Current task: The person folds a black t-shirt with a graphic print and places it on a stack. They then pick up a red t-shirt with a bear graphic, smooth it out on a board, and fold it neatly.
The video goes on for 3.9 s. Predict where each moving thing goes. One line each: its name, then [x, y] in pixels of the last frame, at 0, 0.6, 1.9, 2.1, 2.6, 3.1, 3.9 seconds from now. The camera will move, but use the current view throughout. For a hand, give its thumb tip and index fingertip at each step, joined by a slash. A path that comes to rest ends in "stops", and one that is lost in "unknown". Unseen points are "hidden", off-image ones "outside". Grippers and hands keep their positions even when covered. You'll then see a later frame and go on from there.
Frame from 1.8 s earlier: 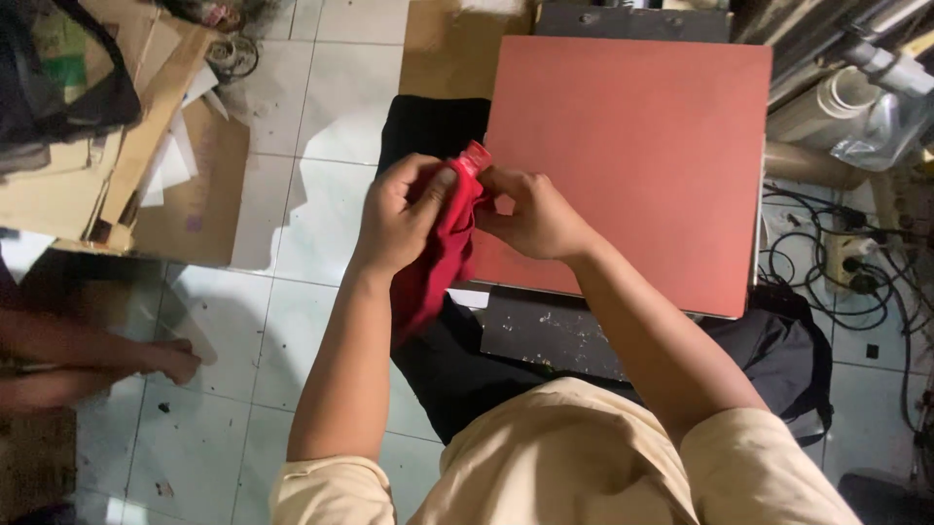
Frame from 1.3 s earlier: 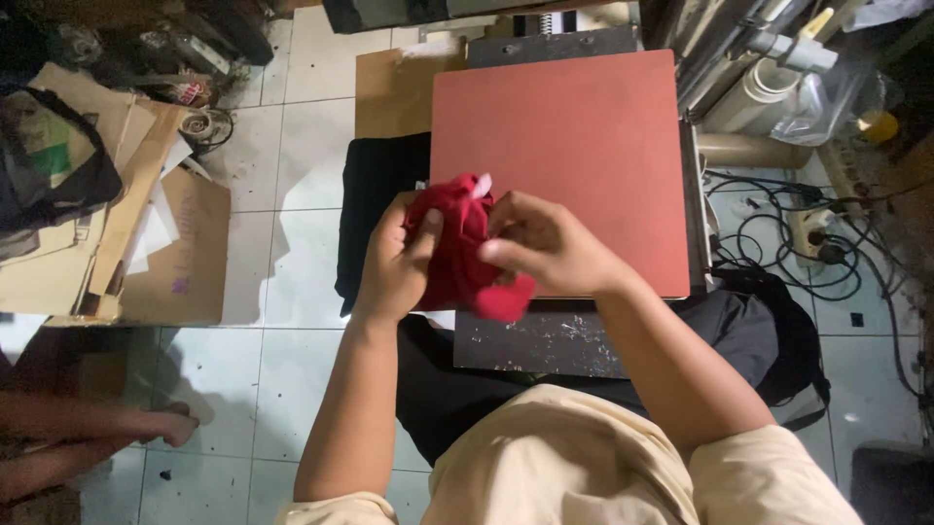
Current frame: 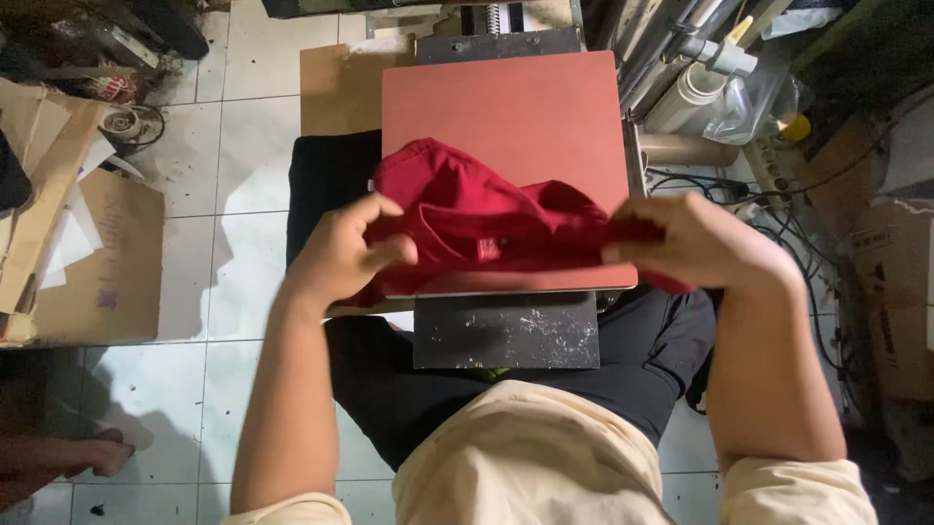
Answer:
red t-shirt with bear graphic: [493, 222] [508, 156] [503, 178] [500, 172] [513, 175] [520, 104] [500, 174]
left hand: [413, 253]/[401, 232] [431, 168]/[405, 151] [419, 212]/[411, 207] [396, 182]/[397, 180] [344, 153]/[352, 154] [397, 98]/[376, 58] [404, 227]/[388, 231]
right hand: [609, 258]/[610, 243] [580, 175]/[600, 143] [574, 222]/[584, 232] [577, 195]/[592, 190] [650, 181]/[672, 133] [661, 97]/[681, 28] [589, 216]/[592, 211]

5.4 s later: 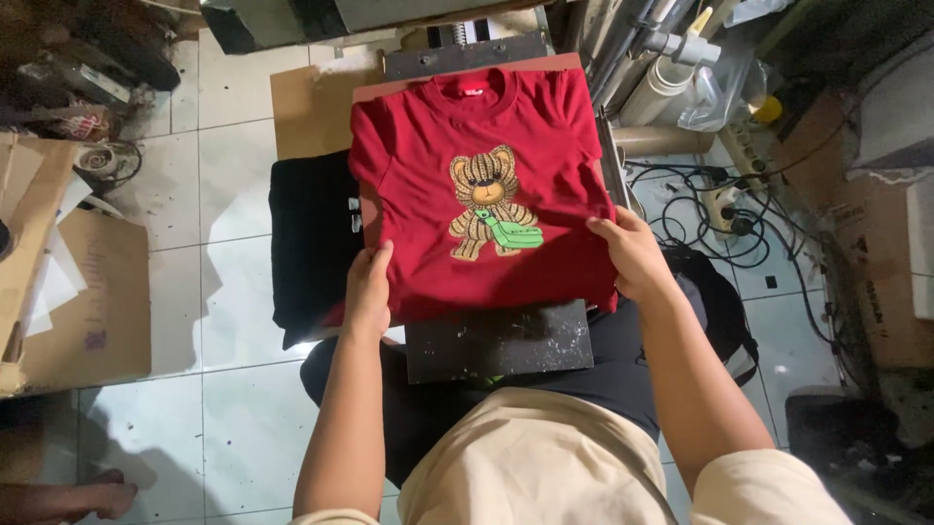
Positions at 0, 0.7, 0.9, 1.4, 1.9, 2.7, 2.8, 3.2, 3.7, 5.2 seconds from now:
red t-shirt with bear graphic: [489, 207] [493, 203] [489, 153] [477, 168] [486, 184] [482, 190] [484, 190] [481, 182] stops
left hand: [398, 235]/[402, 252] [297, 179]/[312, 189] [309, 131]/[329, 128] [386, 226]/[374, 228] [387, 251]/[379, 253] [386, 269]/[374, 277] [388, 272]/[375, 280] [452, 230]/[441, 210] [463, 244]/[436, 206] [466, 248]/[439, 210]
right hand: [584, 220]/[583, 212] [661, 150]/[667, 120] [633, 103]/[641, 63] [569, 214]/[578, 200] [604, 245]/[610, 245] [602, 257]/[616, 257] [602, 258]/[618, 258] [535, 224]/[540, 196] [527, 239]/[542, 198] [528, 244]/[542, 202]

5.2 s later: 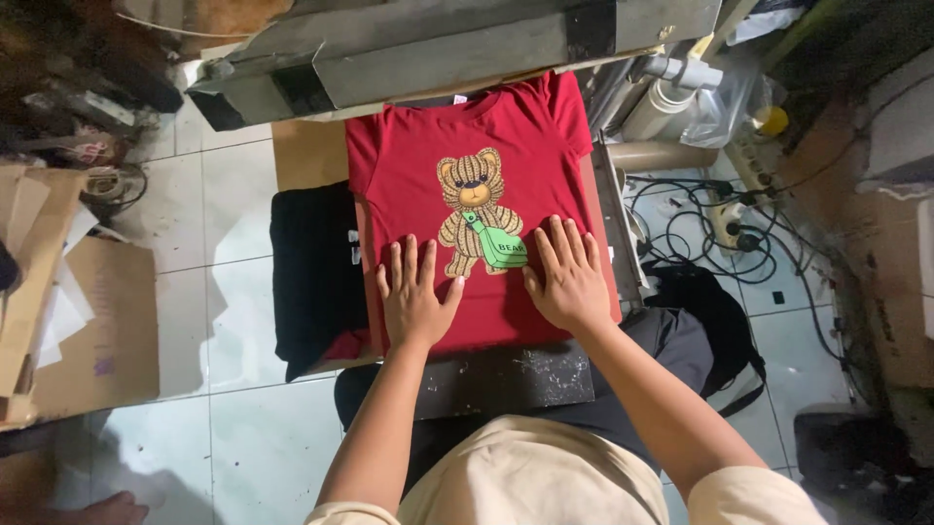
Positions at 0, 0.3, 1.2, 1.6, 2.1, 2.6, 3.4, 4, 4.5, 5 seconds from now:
red t-shirt with bear graphic: [477, 216] [477, 216] [475, 214] [476, 218] [473, 185] [476, 210] [480, 234] [480, 242] [481, 237] [480, 228]
left hand: [461, 281]/[433, 243] [458, 280]/[430, 241] [396, 275]/[369, 259] [381, 259]/[366, 256] [347, 244]/[335, 228] [383, 296]/[371, 276] [382, 333]/[389, 326] [481, 307]/[479, 296] [468, 306]/[478, 290] [486, 272]/[475, 239]
right hand: [524, 276]/[537, 233] [524, 274]/[535, 230] [582, 242]/[600, 227] [586, 236]/[599, 224] [623, 210]/[635, 195] [608, 255]/[621, 240] [616, 308]/[611, 301] [512, 303]/[515, 290] [523, 297]/[515, 279] [515, 304]/[512, 283]

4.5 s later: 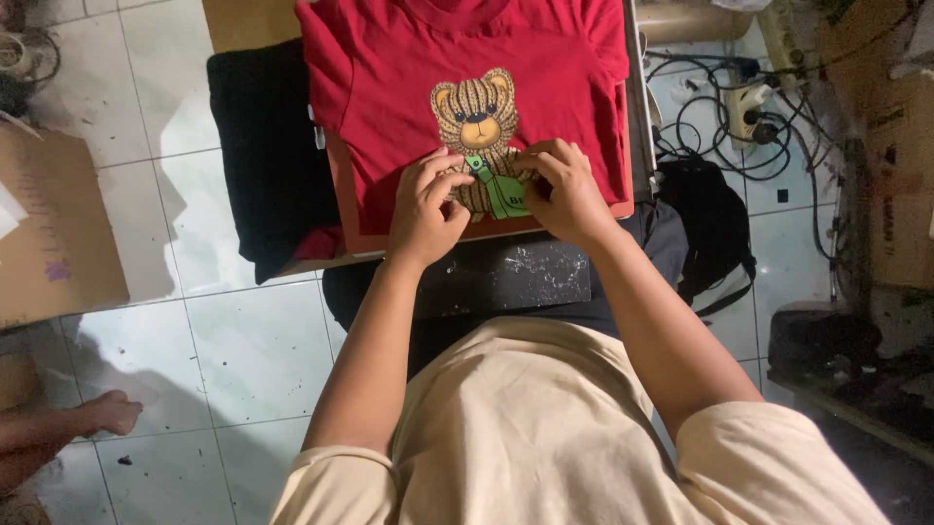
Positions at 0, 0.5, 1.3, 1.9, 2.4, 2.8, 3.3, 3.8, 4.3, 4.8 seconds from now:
left hand: [459, 201]/[471, 182] [480, 161]/[467, 117] [467, 150]/[453, 122] [462, 140]/[456, 138] [479, 175]/[465, 128] [472, 202]/[458, 146] [423, 219]/[412, 187] [377, 217]/[358, 214] [368, 228]/[349, 217] [493, 224]/[474, 206]
right hand: [523, 191]/[515, 169] [514, 200]/[512, 173] [498, 150]/[508, 109] [497, 144]/[506, 136] [496, 189]/[494, 142] [513, 200]/[506, 145] [560, 193]/[563, 179] [609, 186]/[627, 162] [615, 197]/[632, 172] [512, 219]/[521, 192]

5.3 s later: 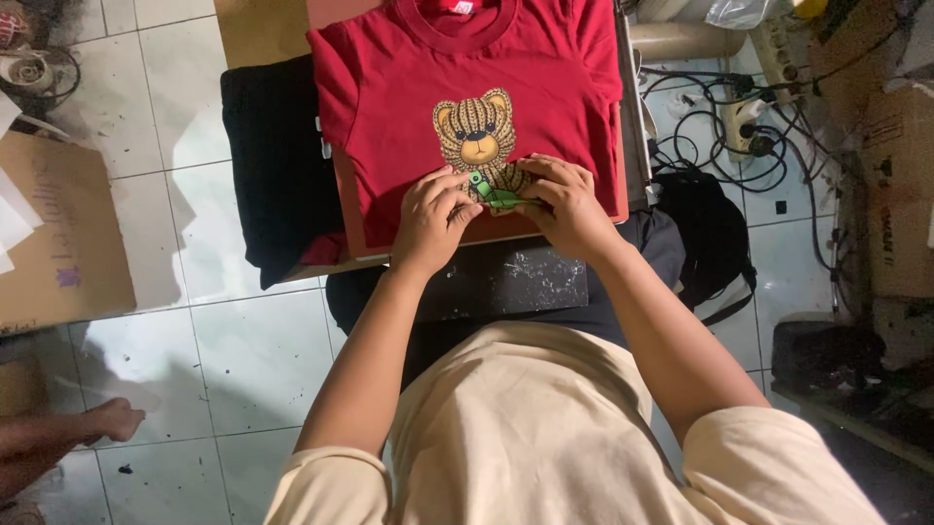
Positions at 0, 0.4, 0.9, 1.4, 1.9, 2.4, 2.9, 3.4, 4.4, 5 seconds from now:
left hand: [483, 207]/[468, 205] [483, 204]/[468, 203] [492, 218]/[472, 222] [463, 189]/[441, 133] [455, 192]/[445, 134] [460, 169]/[442, 115] [465, 179]/[465, 135] [468, 179]/[456, 142] [466, 192]/[448, 142] [468, 179]/[454, 130]
right hand: [514, 209]/[523, 197] [516, 202]/[527, 195] [522, 214]/[538, 208] [492, 203]/[495, 149] [468, 154]/[478, 106] [509, 162]/[523, 112] [490, 182]/[495, 148] [499, 213]/[505, 156] [480, 196]/[483, 147] [489, 193]/[502, 136]

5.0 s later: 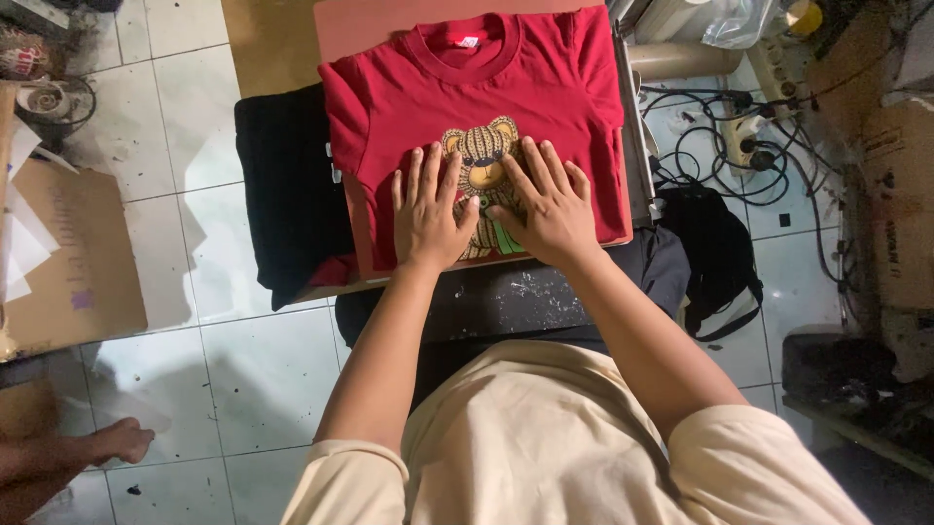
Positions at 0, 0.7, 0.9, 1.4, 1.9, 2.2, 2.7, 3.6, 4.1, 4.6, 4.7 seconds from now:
left hand: [473, 200]/[459, 153] [498, 203]/[486, 160] [489, 211]/[485, 161] [465, 199]/[442, 152] [423, 223]/[401, 194] [456, 220]/[455, 201] [460, 202]/[469, 176] [473, 195]/[469, 147] [433, 226]/[418, 198] [377, 226]/[365, 227] [380, 229]/[365, 228]
right hand: [494, 213]/[506, 159] [507, 213]/[521, 160] [508, 207]/[521, 161] [528, 194]/[541, 143] [564, 194]/[572, 173] [516, 216]/[515, 202] [495, 209]/[495, 183] [480, 187]/[476, 144] [579, 210]/[583, 192] [612, 204]/[622, 195] [616, 199]/[626, 189]

